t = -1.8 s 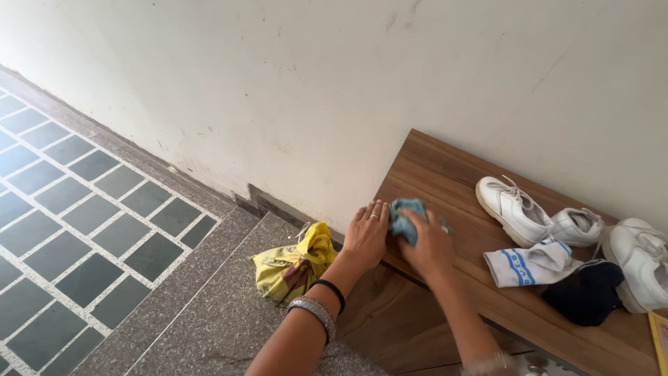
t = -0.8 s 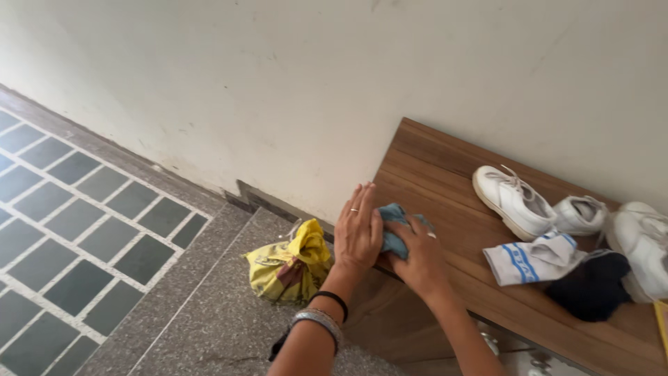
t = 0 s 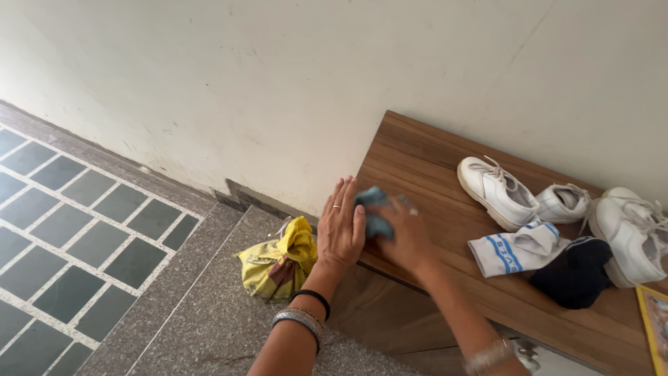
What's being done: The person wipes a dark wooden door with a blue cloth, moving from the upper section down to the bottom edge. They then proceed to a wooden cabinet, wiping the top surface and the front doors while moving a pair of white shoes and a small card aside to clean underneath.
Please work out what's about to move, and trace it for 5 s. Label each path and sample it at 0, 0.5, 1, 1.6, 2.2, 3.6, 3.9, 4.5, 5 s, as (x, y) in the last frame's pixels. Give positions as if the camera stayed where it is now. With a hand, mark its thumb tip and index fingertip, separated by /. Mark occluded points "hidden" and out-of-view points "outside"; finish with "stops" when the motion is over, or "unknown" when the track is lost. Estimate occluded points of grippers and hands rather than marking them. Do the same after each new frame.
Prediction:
blue cloth: (374, 210) (384, 244) (387, 234) (401, 190) (374, 201) (398, 137) (418, 128) (380, 131) (429, 141)
left hand: (358, 207)/(352, 178) (358, 208)/(351, 183) (354, 212)/(347, 188) (359, 213)/(350, 188) (364, 200)/(346, 179) (391, 160)/(369, 142) (391, 158)/(370, 138) stops
right hand: (378, 236)/(369, 207) (388, 270)/(381, 236) (399, 263)/(386, 228) (393, 211)/(393, 186) (384, 228)/(370, 196) (399, 155)/(400, 132) (411, 139)/(418, 118) (381, 150)/(379, 126) (421, 156)/(429, 134)

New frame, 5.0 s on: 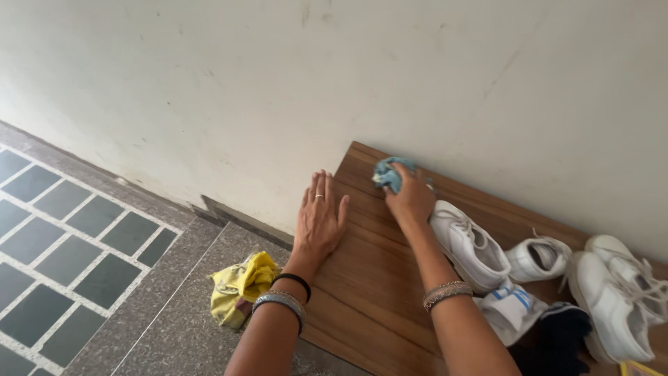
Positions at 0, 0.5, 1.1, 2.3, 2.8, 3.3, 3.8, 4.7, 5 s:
blue cloth: (392, 173) (429, 206) (451, 196) (377, 168) (388, 184) (405, 199) (415, 213) (405, 260) (395, 266)
left hand: (345, 195)/(325, 172) (354, 197)/(337, 172) (379, 209)/(371, 183) (378, 201)/(369, 174) (376, 201)/(369, 174) (379, 198)/(372, 172) (377, 201)/(369, 174) (372, 265)/(368, 234) (370, 267)/(368, 237)
right hand: (384, 190)/(392, 165) (427, 228)/(435, 198) (443, 212)/(453, 189) (378, 189)/(379, 161) (398, 209)/(397, 178) (415, 222)/(414, 190) (418, 236)/(415, 203) (416, 289)/(405, 252) (400, 302)/(391, 260)

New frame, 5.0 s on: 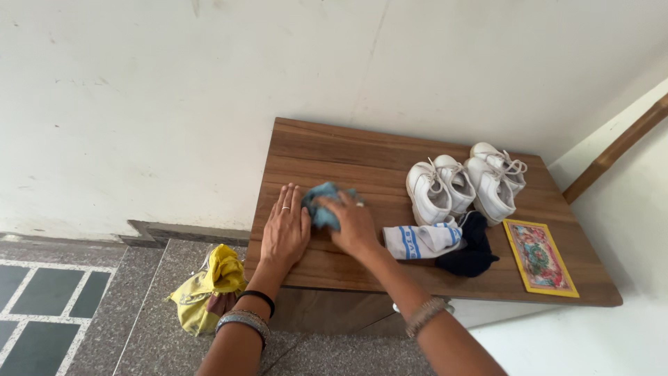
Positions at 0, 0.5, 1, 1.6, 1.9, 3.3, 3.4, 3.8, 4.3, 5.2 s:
blue cloth: (324, 204) (324, 221) (330, 225) (345, 226) (397, 199) (392, 173) (365, 164) (351, 159) (462, 187) (392, 156)
bunch of white and navy socks: (447, 243) (447, 243) (447, 243) (447, 243) (447, 243) (388, 222) (365, 214) (315, 180) stops
white lace-up shoe: (428, 192) (428, 192) (428, 192) (428, 192) (428, 192) (428, 192) (428, 192) (428, 192) (415, 191) (362, 142)
white lace-up shoe: (454, 184) (454, 184) (454, 184) (454, 184) (454, 184) (454, 184) (454, 184) (454, 184) (449, 172) (395, 124)
left hand: (303, 208)/(295, 186) (300, 210)/(291, 188) (300, 212)/(289, 191) (310, 217)/(300, 197) (361, 227)/(346, 199) (368, 201)/(365, 159) (344, 194)/(340, 151) (307, 197)/(290, 149) (388, 209)/(388, 183) (344, 168)/(341, 163)
right hand: (335, 230)/(319, 199) (335, 246)/(318, 214) (346, 252)/(327, 220) (360, 251)/(347, 217) (391, 222)/(396, 188) (381, 158)/(379, 149) (355, 151)/(355, 144) (344, 153)/(355, 136) (456, 170)/(467, 177) (392, 137)/(384, 143)

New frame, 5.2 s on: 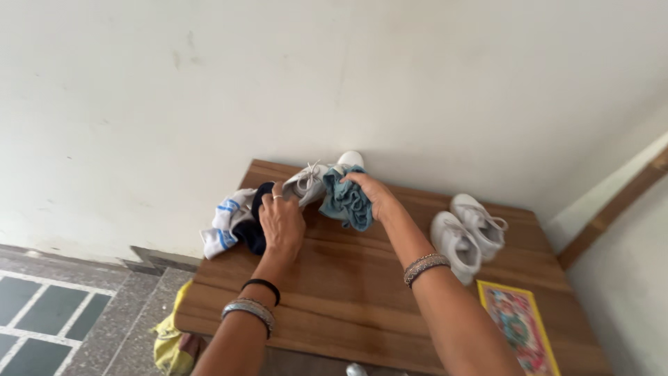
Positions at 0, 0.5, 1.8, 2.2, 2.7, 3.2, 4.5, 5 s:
blue cloth: (345, 198) (329, 200) (469, 229) (362, 228) (350, 234) (384, 224) (376, 185) (414, 198)
white lace-up shoe: (306, 184) (287, 183) stops
white lace-up shoe: (348, 167) (322, 175) (320, 187) stops
white lace-up shoe: (456, 247) (456, 247) (432, 234) (328, 246) (289, 254) (284, 262) stops
white lace-up shoe: (478, 225) (478, 225) (454, 198) (354, 198) (315, 238) stops
left hand: (296, 210)/(294, 204) (289, 208)/(280, 203) (413, 237)/(402, 218) (314, 237)/(310, 232) (286, 225)/(272, 210) (368, 230)/(363, 198) (364, 231)/(359, 199) (381, 231)/(378, 199)
right hand: (343, 179)/(339, 185) (321, 180)/(319, 189) (467, 204)/(460, 213) (357, 204)/(352, 214) (341, 214)/(336, 218) (388, 237)/(379, 213) (381, 202)/(372, 180) (415, 214)/(411, 198)

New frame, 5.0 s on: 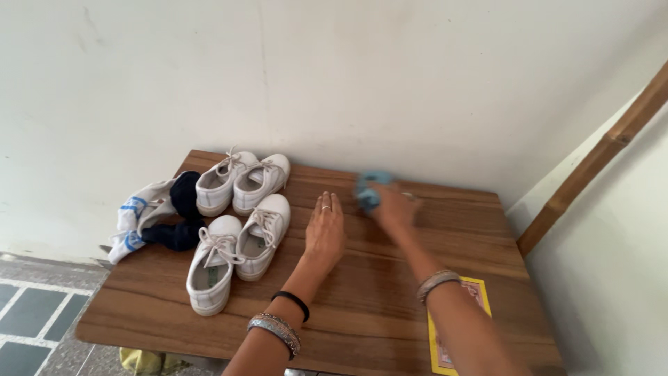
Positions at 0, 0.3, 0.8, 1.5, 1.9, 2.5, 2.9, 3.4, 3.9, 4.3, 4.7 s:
blue cloth: (372, 189) (358, 199) (402, 210) (403, 190) (350, 182) (464, 197) (471, 205) (496, 230) (505, 296) (462, 278) (473, 270)
yellow-bordered picture card: (462, 322) (462, 322) (462, 322) (462, 322) (462, 322) (462, 322) (462, 322) (462, 322) (486, 343) (465, 352) (461, 341)
left hand: (333, 227)/(329, 193) (352, 231)/(349, 196) (376, 236)/(376, 202) (342, 223)/(338, 187) (335, 221)/(330, 185) (374, 227)/(375, 193) (388, 239)/(392, 200) (422, 249)/(426, 213) (454, 298)/(444, 245) (451, 364)/(449, 268) outside/(463, 287)
right hand: (372, 206)/(369, 189) (370, 225)/(363, 203) (407, 232)/(403, 207) (403, 210)/(404, 179) (357, 197)/(350, 176) (452, 209)/(462, 193) (465, 216)/(471, 194) (482, 243)/(488, 222) (497, 288)/(514, 275) (457, 270)/(472, 268) (472, 266)/(494, 257)

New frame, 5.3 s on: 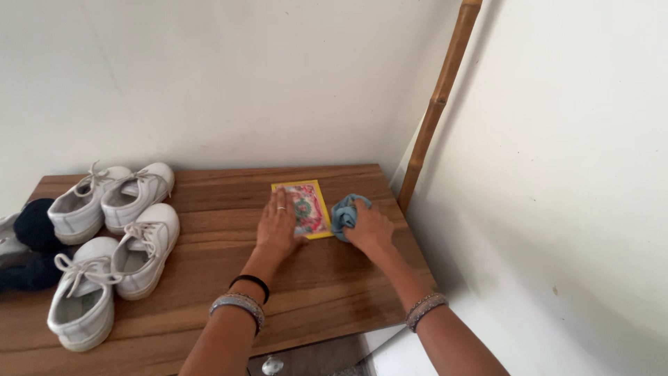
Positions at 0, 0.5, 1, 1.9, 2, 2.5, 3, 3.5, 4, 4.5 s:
blue cloth: (348, 215) (336, 213) (332, 216) (332, 212) (331, 213) (337, 205) (356, 211) (342, 237) (338, 250) (343, 262)
yellow-bordered picture card: (302, 209) (295, 194) (292, 196) (240, 181) (238, 182) (240, 179) (240, 179) (240, 179) hidden hidden
left hand: (305, 241)/(287, 189) (297, 219)/(308, 207) (313, 229)/(313, 214) (246, 205)/(241, 196) (245, 203)/(240, 198) (273, 226)/(270, 209) (288, 248)/(284, 231) (290, 253)/(289, 240) (291, 255)/(289, 242) (291, 254)/(290, 246)
right hand: (345, 230)/(356, 203) (336, 230)/(343, 200) (330, 232)/(338, 202) (332, 231)/(339, 201) (329, 229)/(336, 199) (330, 222)/(334, 200) (350, 225)/(359, 212) (344, 258)/(346, 234) (348, 270)/(350, 246) (353, 280)/(354, 255)

